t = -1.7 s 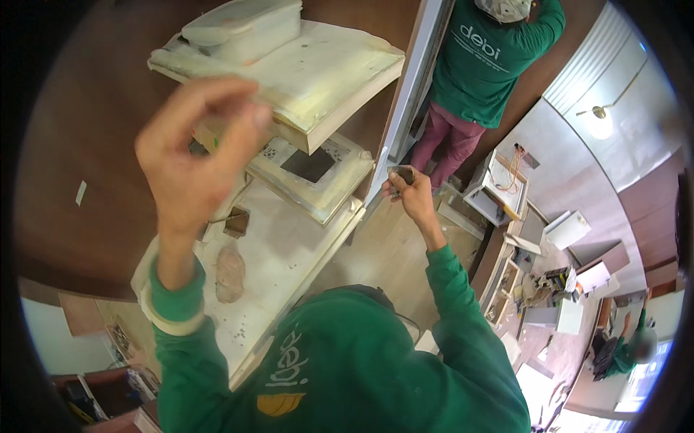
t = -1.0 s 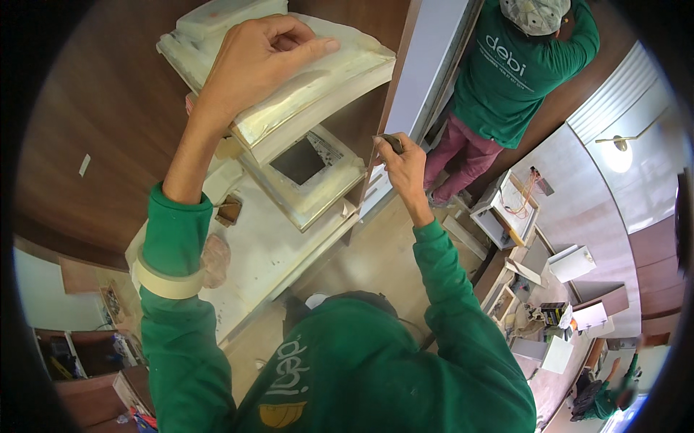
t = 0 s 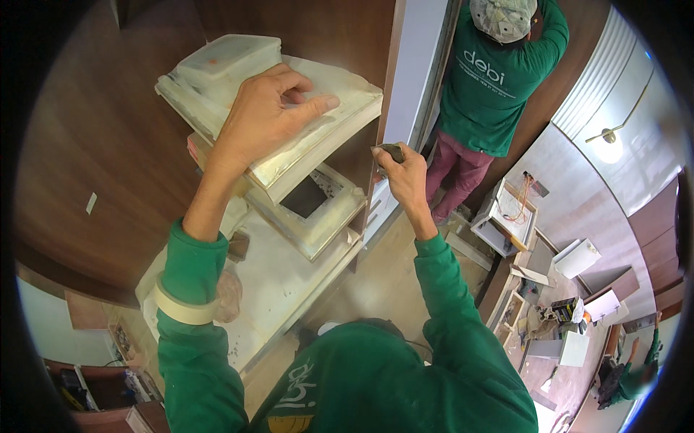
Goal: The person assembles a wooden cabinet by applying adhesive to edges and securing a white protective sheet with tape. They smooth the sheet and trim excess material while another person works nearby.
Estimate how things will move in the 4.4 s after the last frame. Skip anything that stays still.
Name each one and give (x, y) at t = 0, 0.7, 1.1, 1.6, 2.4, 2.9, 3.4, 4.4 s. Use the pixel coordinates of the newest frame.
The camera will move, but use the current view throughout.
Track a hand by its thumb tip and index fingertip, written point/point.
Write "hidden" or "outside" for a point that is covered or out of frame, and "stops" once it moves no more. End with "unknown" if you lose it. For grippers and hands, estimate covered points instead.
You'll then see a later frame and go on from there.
small folded dark sandpaper: (390, 154) (397, 137) (398, 126) (399, 136) (380, 188) (378, 193) (400, 211) (374, 201)
left hand: (331, 103)/(310, 94) (330, 108)/(309, 96) (330, 108)/(308, 96) (326, 108)/(303, 95) (332, 101)/(306, 93) (329, 103)/(302, 94) (330, 96)/(309, 94) (313, 100)/(302, 97)
right hand: (377, 148)/(378, 154) (382, 133)/(382, 141) (381, 120)/(384, 133) (381, 135)/(389, 138) (371, 187)/(380, 182) (371, 194)/(378, 190) (388, 208)/(392, 209) (364, 195)/(364, 199)

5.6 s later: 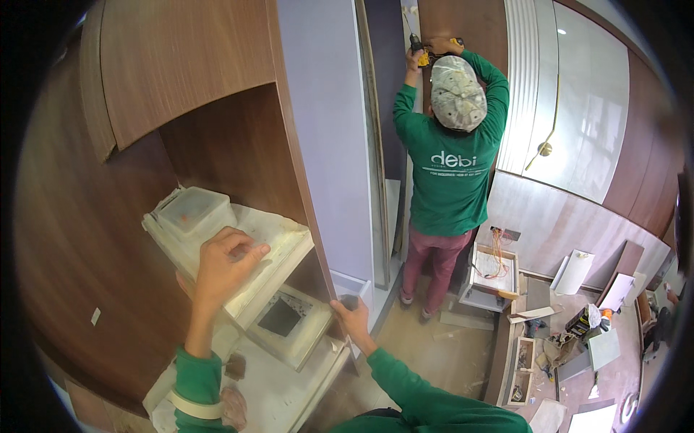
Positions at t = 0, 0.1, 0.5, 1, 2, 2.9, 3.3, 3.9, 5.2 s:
small folded dark sandpaper: (347, 302) (350, 304) (353, 306) (350, 308) (349, 313) (350, 313) (353, 311) (348, 266) (352, 310)
right hand: (332, 300)/(340, 301) (334, 302)/(343, 302) (339, 303)/(343, 302) (336, 305)/(341, 304) (336, 310)/(339, 308) (336, 313)/(339, 310) (341, 307)/(343, 307) (328, 266)/(338, 264) (339, 304)/(344, 307)

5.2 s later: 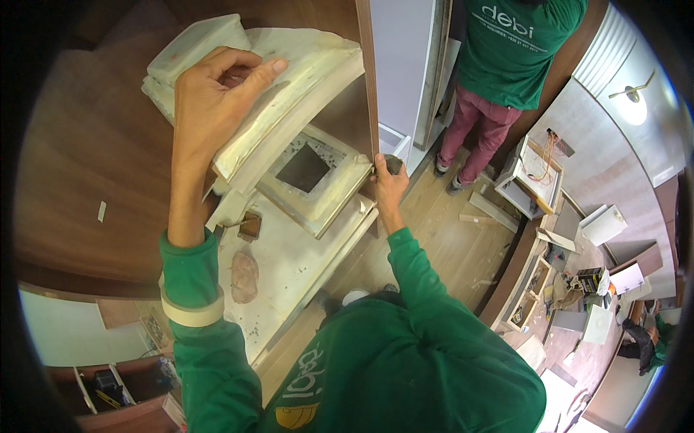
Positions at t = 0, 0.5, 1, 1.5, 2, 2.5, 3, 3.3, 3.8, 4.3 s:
small folded dark sandpaper: (391, 165) (384, 157) (384, 124) (384, 129) (384, 136) (390, 124) (389, 117) (389, 97) (392, 98) (393, 173)
left hand: (279, 66)/(264, 65) (279, 69)/(256, 69) (280, 67)/(261, 63) (279, 66)/(262, 61) (278, 68)/(259, 64) (280, 63)/(262, 61) (283, 66)/(264, 63) (281, 67)/(262, 64) (281, 69)/(257, 60) (214, 62)/(195, 61)
right hand: (378, 155)/(382, 159) (370, 151)/(376, 152) (371, 116)/(375, 118) (370, 120)/(376, 121) (369, 127)/(376, 128) (373, 115)/(375, 118) (371, 105)/(374, 112) (370, 88)/(372, 96) (373, 90)/(374, 97) (378, 169)/(382, 172)

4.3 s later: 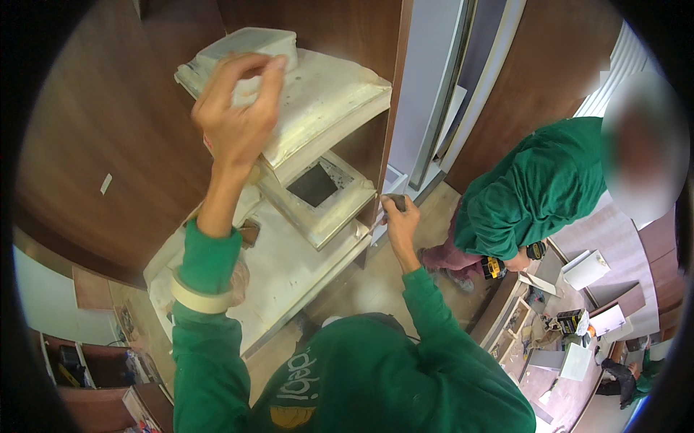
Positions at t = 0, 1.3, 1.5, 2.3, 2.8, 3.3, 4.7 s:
small folded dark sandpaper: (396, 202) (406, 271) (402, 261) (401, 192) (402, 190) (402, 196) (322, 202)
left hand: (283, 70)/(266, 64) (377, 176)/(370, 176) (380, 178)/(369, 173) (345, 192)/(338, 186) (342, 191)/(333, 185) (345, 189)/(337, 186) (146, 378)/(133, 372)
right hand: (383, 197)/(386, 201) (410, 262)/(402, 251) (400, 250)/(397, 243) (391, 185)/(395, 188) (391, 182)/(398, 183) (391, 191)/(398, 191) (307, 213)/(321, 197)

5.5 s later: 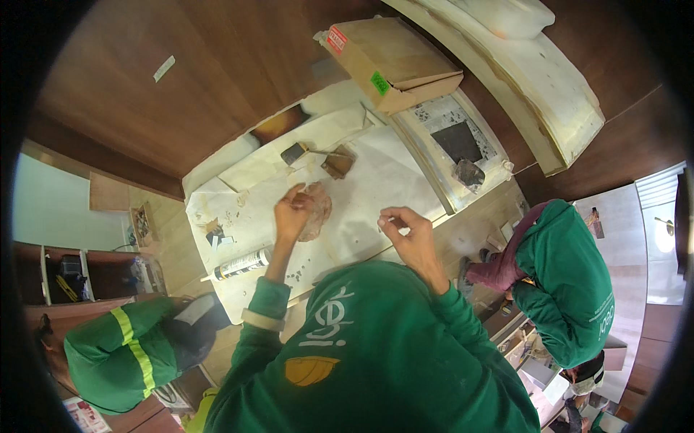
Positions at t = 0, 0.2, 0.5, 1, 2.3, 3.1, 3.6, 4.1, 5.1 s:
stained tan rag: (316, 211) (320, 201) (351, 205) (445, 263) (458, 226) (441, 240) (437, 258) (454, 209) (456, 217)
left hand: (309, 199)/(307, 185) (316, 205)/(308, 195) (351, 218)/(343, 197) (452, 134)/(445, 129) (433, 132)/(422, 128) (448, 141)/(437, 127) (454, 140)/(443, 128) (450, 137)/(433, 132) (447, 137)/(431, 132)
right hand: (383, 223)/(386, 214) (388, 230)/(390, 224) (386, 228)/(389, 218) (466, 251)/(454, 244) (472, 217)/(471, 216) (458, 220)/(454, 214) (450, 238)/(449, 233) (474, 199)/(475, 197) (472, 200)/(470, 202)

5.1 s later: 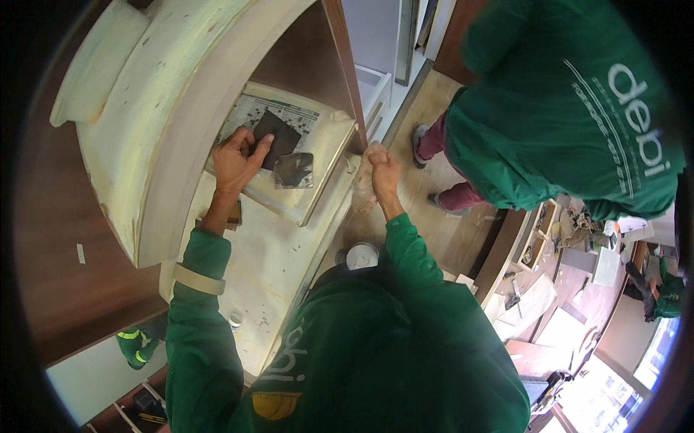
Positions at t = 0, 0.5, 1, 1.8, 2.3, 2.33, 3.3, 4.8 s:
stained tan rag: (365, 182) (356, 176) (359, 178) (355, 183) (362, 183) (362, 182) (352, 179) (372, 182)
left hand: (269, 136)/(250, 147) (272, 136)/(252, 148) (271, 136)/(252, 148) (268, 137)/(248, 149) (264, 138)/(248, 149) (265, 137)/(249, 148) (263, 139)/(247, 151) (268, 127)/(255, 123)

